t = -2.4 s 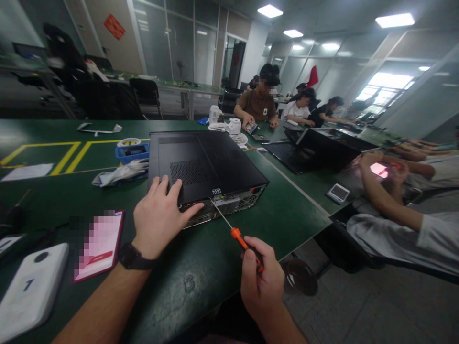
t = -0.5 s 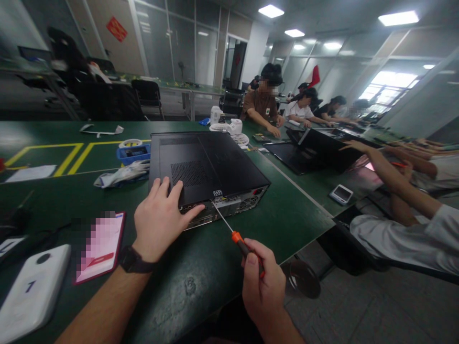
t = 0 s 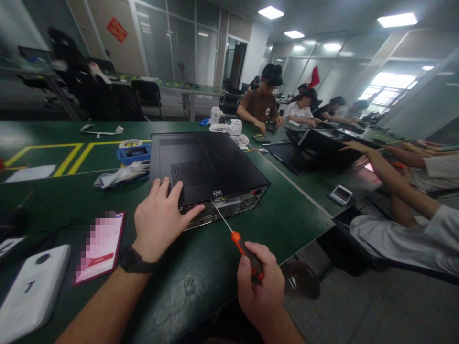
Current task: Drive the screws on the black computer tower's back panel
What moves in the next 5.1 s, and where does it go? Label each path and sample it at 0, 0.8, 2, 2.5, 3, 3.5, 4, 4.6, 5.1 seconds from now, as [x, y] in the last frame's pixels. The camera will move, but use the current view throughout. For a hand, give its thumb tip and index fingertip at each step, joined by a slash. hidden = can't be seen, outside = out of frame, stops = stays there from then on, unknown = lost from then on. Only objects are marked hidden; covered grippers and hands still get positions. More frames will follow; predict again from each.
right hand: [246, 258]/[245, 245] [249, 256]/[247, 243] [252, 252]/[249, 242] [255, 242]/[251, 238] [248, 251]/[250, 239] [246, 253]/[245, 244] [247, 251]/[246, 242] [246, 254]/[246, 243] [252, 259]/[251, 250]

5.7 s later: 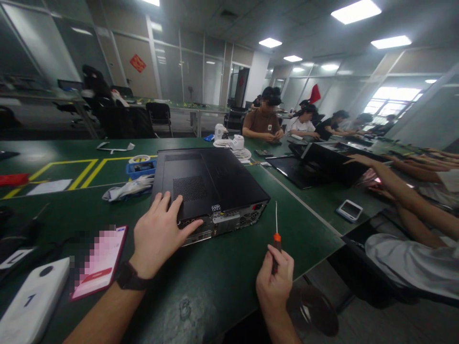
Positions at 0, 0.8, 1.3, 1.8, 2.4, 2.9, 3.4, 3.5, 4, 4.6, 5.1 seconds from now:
orange and black screwdriver: [277, 238] [276, 235] [259, 254] [235, 260] [233, 257] stops
right hand: [268, 254]/[268, 246] [267, 246]/[267, 238] [262, 281]/[270, 264] [243, 286]/[242, 272] [241, 281]/[240, 268] [241, 281]/[240, 264] [243, 277]/[245, 265] [240, 280]/[245, 267] [244, 277]/[242, 275] [242, 276]/[246, 268] [242, 271]/[245, 265]

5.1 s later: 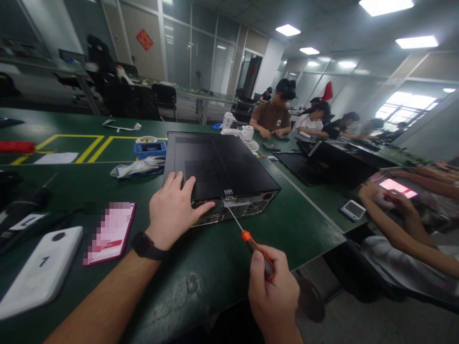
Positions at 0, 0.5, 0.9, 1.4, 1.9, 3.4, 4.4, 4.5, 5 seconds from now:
orange and black screwdriver: [247, 237] [247, 233] [249, 226] [246, 233] [245, 236] stops
right hand: [256, 252]/[257, 248] [258, 251]/[257, 240] [263, 233]/[261, 229] [258, 248]/[256, 240] [255, 254]/[254, 244] stops

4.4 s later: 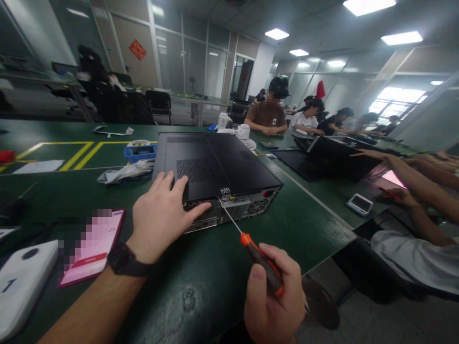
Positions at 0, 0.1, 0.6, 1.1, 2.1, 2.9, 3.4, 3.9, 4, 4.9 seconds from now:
orange and black screwdriver: [245, 240] [245, 239] [247, 240] [249, 237] [250, 237] [249, 238] [252, 228] [249, 238] stops
right hand: [259, 261]/[260, 248] [258, 263]/[259, 250] [258, 261]/[258, 249] [261, 257]/[262, 247] [261, 260]/[263, 246] [260, 262]/[261, 249] [267, 237]/[265, 228] [262, 255]/[260, 245] [260, 260]/[260, 248] [260, 259]/[259, 249]

